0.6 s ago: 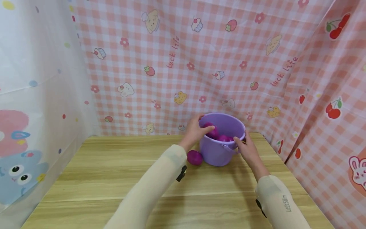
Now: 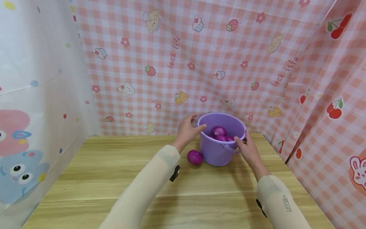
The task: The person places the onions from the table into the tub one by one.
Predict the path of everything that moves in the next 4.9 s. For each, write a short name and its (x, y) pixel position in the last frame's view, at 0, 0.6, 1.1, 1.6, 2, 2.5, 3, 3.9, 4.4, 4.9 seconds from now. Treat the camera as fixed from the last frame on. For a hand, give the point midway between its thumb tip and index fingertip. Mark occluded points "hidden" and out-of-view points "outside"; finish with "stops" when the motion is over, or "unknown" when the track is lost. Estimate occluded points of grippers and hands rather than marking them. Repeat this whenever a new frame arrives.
purple onion: (195, 158) (195, 158) (195, 158) (195, 158) (195, 157) (195, 157) (195, 157) (189, 153) (185, 148) (184, 142)
left hand: (200, 119) (191, 128) (189, 138) (192, 148) (194, 151) (195, 153) (195, 154) (188, 150) (185, 145) (185, 138)

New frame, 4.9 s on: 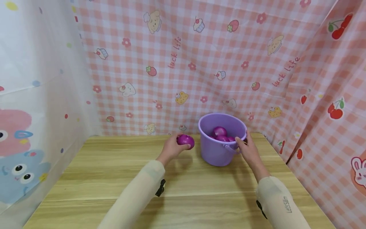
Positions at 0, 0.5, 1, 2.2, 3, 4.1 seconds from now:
purple onion: (185, 142) (185, 135) (186, 131) (193, 126) (197, 122) hidden
left hand: (186, 138) (185, 132) (186, 129) (193, 124) (197, 120) unknown

